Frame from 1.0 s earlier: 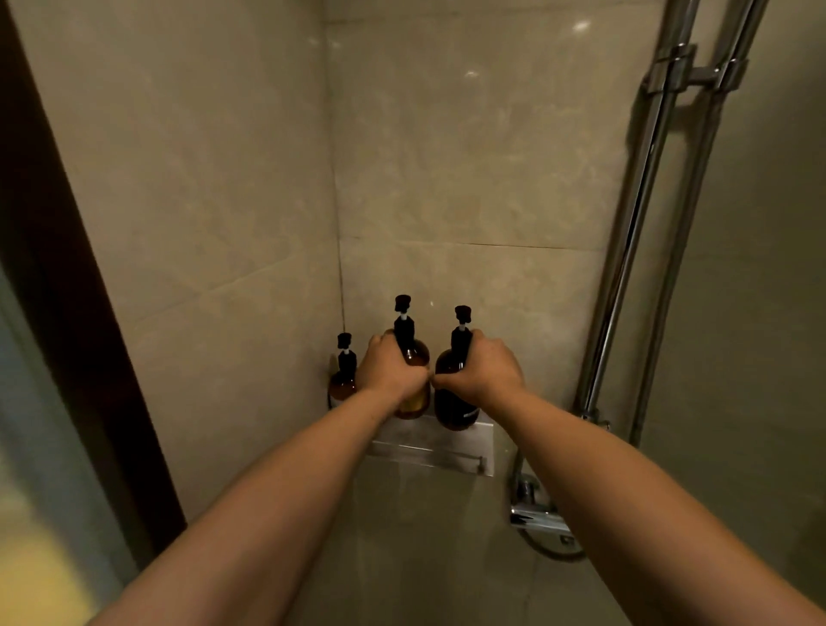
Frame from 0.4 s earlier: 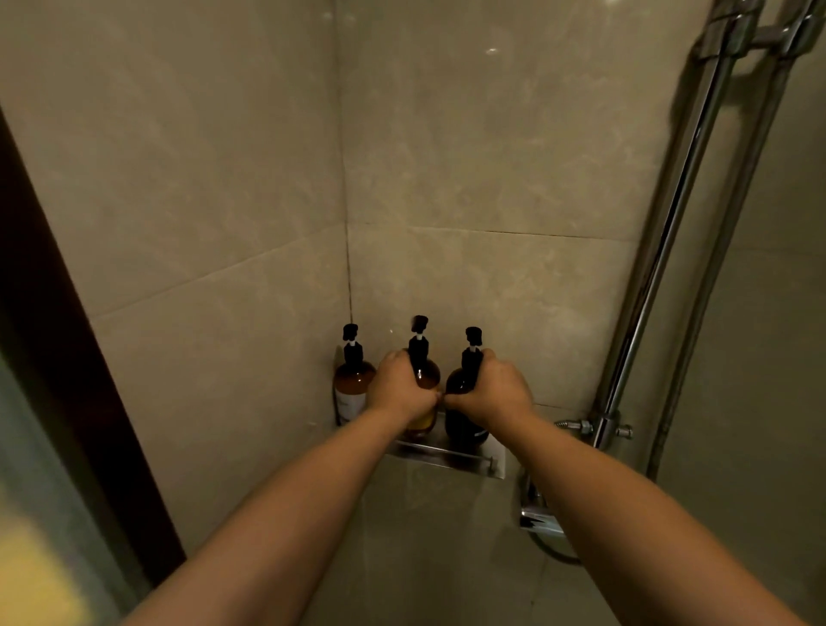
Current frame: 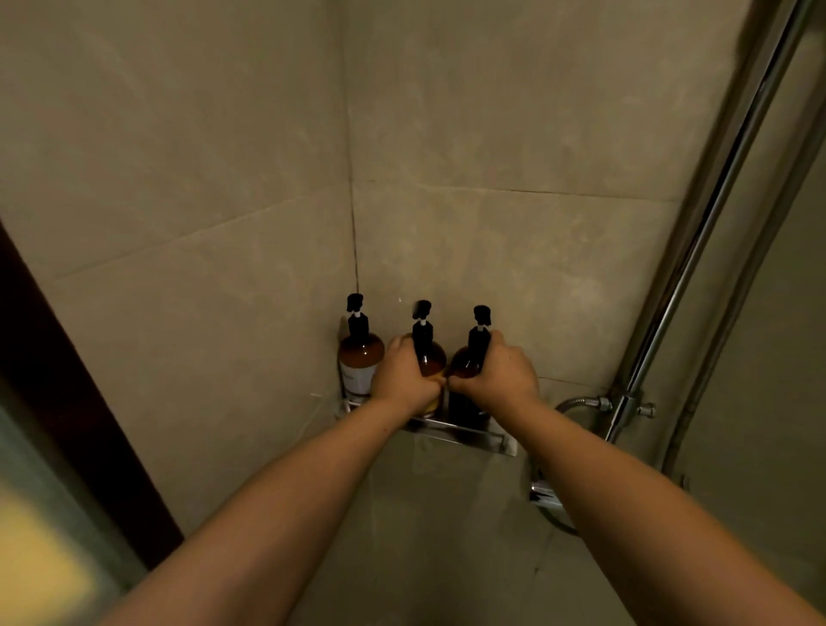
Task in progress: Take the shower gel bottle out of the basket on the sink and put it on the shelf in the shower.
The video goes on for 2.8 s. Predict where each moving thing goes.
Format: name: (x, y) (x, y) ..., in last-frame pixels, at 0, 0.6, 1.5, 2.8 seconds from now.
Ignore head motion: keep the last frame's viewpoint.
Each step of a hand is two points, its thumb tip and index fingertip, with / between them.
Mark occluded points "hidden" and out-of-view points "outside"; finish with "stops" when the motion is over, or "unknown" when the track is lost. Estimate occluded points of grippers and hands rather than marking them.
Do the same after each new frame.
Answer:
amber pump bottle with yellow label: (427, 376) (423, 375) (411, 374) (410, 369)
dark pump bottle: (470, 383) (472, 382) (460, 383) (451, 378)
left hand: (447, 379)/(423, 344) (433, 401)/(419, 349) (418, 418)/(422, 349) (415, 410)/(425, 344)
right hand: (444, 380)/(482, 347) (464, 385)/(499, 342) (467, 399)/(456, 355) (455, 404)/(443, 355)

